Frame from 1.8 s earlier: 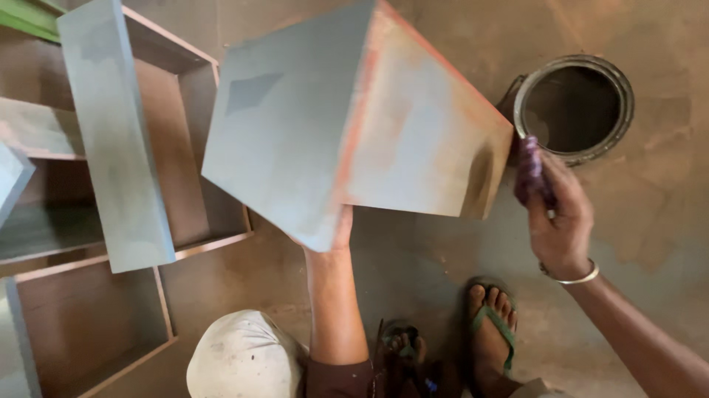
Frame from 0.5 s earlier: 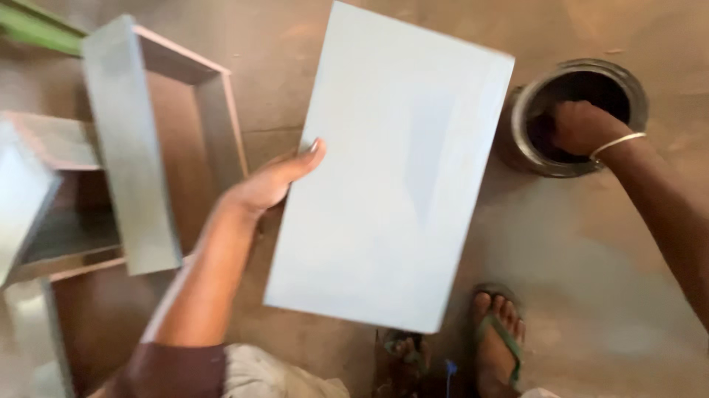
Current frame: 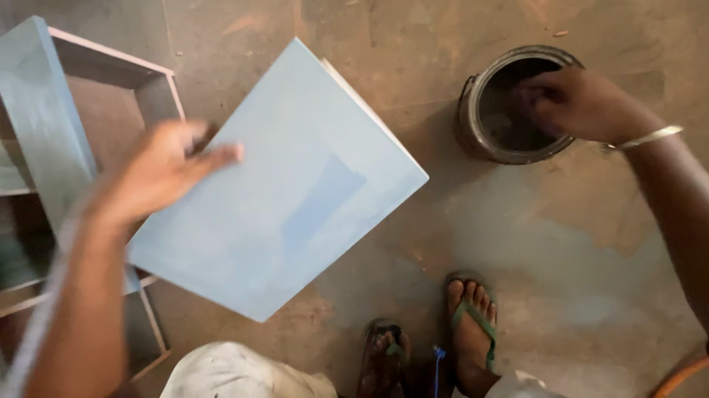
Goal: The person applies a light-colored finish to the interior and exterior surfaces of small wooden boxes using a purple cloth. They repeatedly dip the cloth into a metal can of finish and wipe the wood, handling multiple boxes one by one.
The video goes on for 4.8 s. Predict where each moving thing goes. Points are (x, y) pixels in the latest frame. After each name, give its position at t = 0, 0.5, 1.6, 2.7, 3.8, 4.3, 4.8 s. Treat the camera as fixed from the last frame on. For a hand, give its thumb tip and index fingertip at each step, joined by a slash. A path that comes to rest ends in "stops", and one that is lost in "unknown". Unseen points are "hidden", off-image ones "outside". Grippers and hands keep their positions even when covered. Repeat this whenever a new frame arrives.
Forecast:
small wooden drawer with blue front: (282, 188) (301, 206) (264, 147) (251, 165) (250, 148) (253, 155) (287, 124)
purple cloth: (539, 105) (525, 116) (429, 120) (122, 43) (398, 126) (331, 153) (218, 149)
left hand: (251, 151)/(222, 159) (326, 126)/(278, 145) (121, 65)/(163, 105) (73, 33)/(137, 90) (25, 37)/(103, 97) (26, 54)/(117, 99) (141, 24)/(177, 42)
right hand: (544, 112)/(533, 95) (529, 115)/(515, 105) (457, 132)/(423, 98) (200, 83)/(115, 50) (407, 153)/(395, 115) (347, 159)/(327, 132) (281, 174)/(219, 145)

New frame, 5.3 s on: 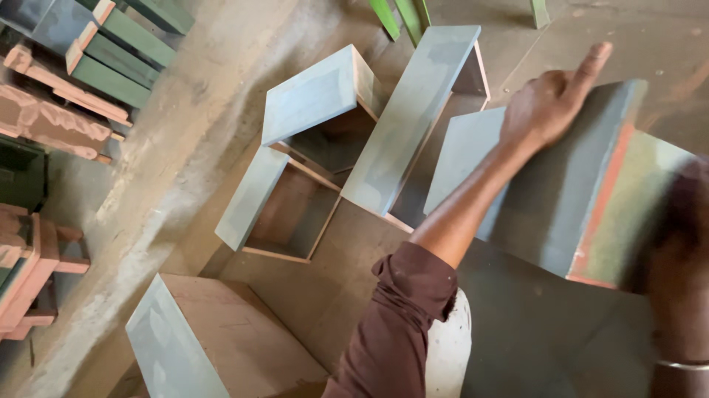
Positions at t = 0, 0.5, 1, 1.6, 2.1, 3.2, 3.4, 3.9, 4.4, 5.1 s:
small wooden drawer with blue front: (576, 188) (540, 213) (569, 214) (578, 190) (558, 220) (565, 196) (568, 191) (622, 214) (605, 243) (544, 267)
purple cloth: (687, 199) outside outside (604, 255) (618, 143) outside outside outside outside outside
left hand: (593, 61)/(553, 114) (534, 71)/(507, 115) (528, 64)/(500, 110) (523, 51)/(514, 94) (561, 76)/(524, 123) (547, 85)/(515, 114) (557, 110)/(519, 123) (655, 134)/(571, 143) (593, 317)/(553, 265) (489, 335)/(471, 303)
right hand: (666, 217)/(662, 162) outside outside (612, 303)/(618, 248) (634, 187)/(616, 129) outside outside outside outside outside

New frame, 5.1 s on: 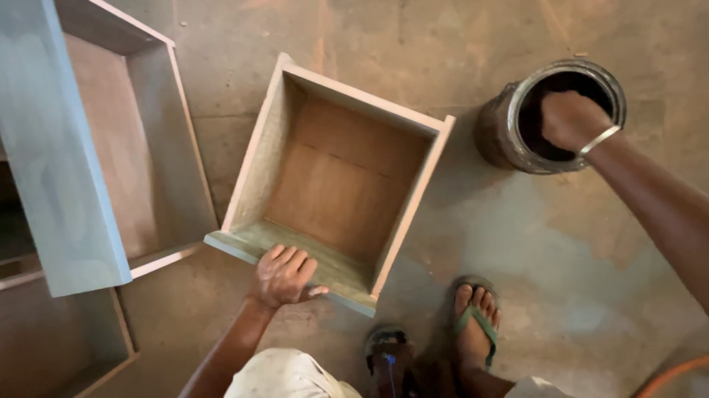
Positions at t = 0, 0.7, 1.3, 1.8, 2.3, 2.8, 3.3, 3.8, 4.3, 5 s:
small wooden drawer with blue front: (336, 186) (326, 179) (359, 150) (443, 122) (459, 124) (474, 128) (474, 127) (468, 126) (466, 120) (463, 128)
purple cloth: (571, 121) (597, 134) (592, 125) (623, 157) (621, 234) (594, 240) (625, 221) (582, 222) (557, 240) (588, 201)
left hand: (334, 287)/(306, 268) (419, 104)/(375, 113) (439, 161)/(417, 120) (490, 197)/(481, 144) (517, 188)/(506, 137) (531, 187)/(509, 146) (519, 182)/(491, 142) (523, 176)/(499, 146) (486, 153)/(505, 149) (528, 153)/(503, 129)
right hand: (550, 125)/(556, 126) (592, 121)/(591, 114) (575, 134)/(572, 129) (620, 149)/(622, 136) (622, 258)/(625, 215) (588, 259)/(584, 225) (617, 244)/(618, 200) (582, 238)/(562, 216) (574, 246)/(553, 224) (591, 211)/(581, 183)

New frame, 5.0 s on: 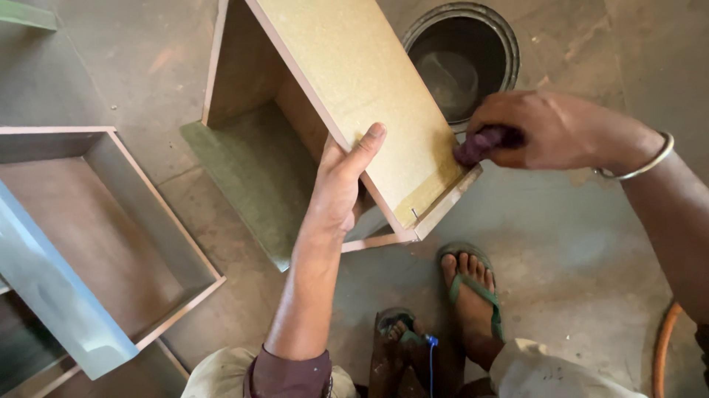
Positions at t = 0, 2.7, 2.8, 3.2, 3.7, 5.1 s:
small wooden drawer with blue front: (321, 127) (321, 129) (322, 129) (327, 125) (330, 126) (338, 116)
purple cloth: (483, 145) outside outside outside outside outside
left hand: (379, 131)/(373, 108) (389, 133)/(382, 99) (390, 133)/(384, 99) (392, 134)/(384, 104) (391, 133)/(378, 102) (344, 117)/(357, 92)
right hand: (487, 155)/(472, 129) outside outside outside outside (371, 21)/outside

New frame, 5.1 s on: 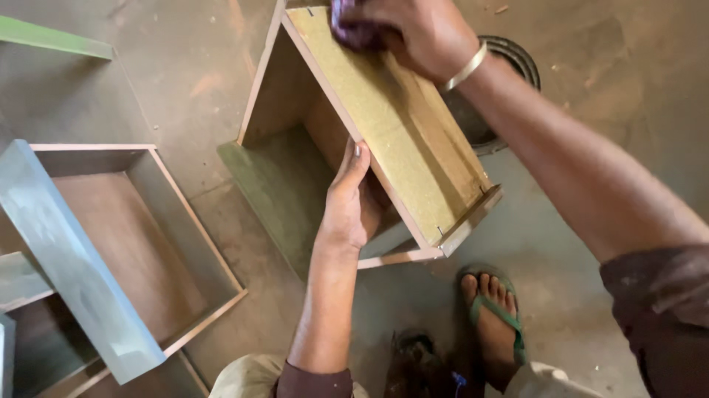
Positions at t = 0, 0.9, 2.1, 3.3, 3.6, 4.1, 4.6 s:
small wooden drawer with blue front: (354, 144) (348, 152) (355, 139) (318, 213) (295, 216) (302, 215) (298, 211)
purple cloth: (354, 24) (440, 116) (457, 78) (508, 92) (462, 109) (493, 132) (482, 199)
left hand: (360, 146)/(373, 120) (361, 141)/(375, 118) (290, 221)/(290, 213) (269, 276)/(262, 272) (250, 253)/(208, 233) (261, 243)/(247, 222) (267, 240)/(259, 222)
right hand: (388, 55)/(360, 32) (475, 127)/(447, 113) (470, 101)/(469, 93) (494, 67)/(490, 72) (458, 121)/(458, 108) (491, 143)/(486, 127) (493, 206)/(475, 183)

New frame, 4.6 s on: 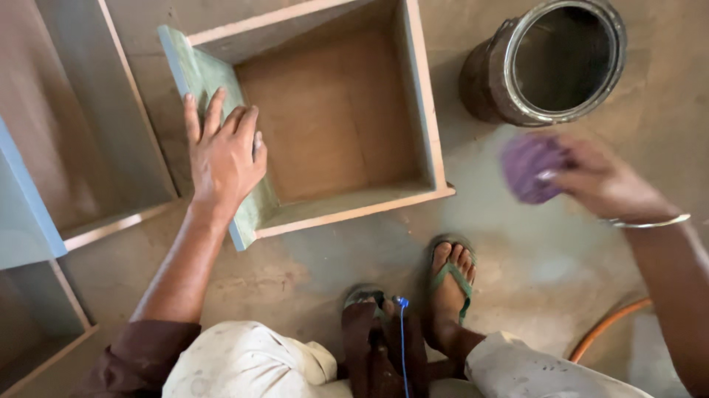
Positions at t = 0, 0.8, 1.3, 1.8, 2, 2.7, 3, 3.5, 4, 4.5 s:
small wooden drawer with blue front: (310, 116) (310, 118) (307, 131) (307, 130) (310, 130) (300, 141) (282, 151) (291, 147) (299, 145) (309, 162)
purple cloth: (534, 167) (428, 139) (417, 144) (411, 60) (411, 11) (262, 61) (237, 67) (207, 70) (278, 233) (264, 257)
left hand: (258, 137)/(253, 111) (268, 138)/(263, 117) (266, 143)/(263, 123) (265, 142)/(261, 126) (265, 141)/(260, 124) (251, 140)/(244, 150) (221, 139)/(178, 113) (203, 137)/(154, 110) (202, 116)/(195, 105) (213, 125)/(210, 117)
right hand: (547, 176)/(529, 150) (450, 149)/(427, 123) (441, 139)/(407, 111) (432, 70)/(402, 40) (439, 27)/outside (273, 69)/(255, 55) (261, 74)/(235, 54) (225, 78)/(214, 68) (292, 238)/(273, 230) (278, 268)/(260, 252)

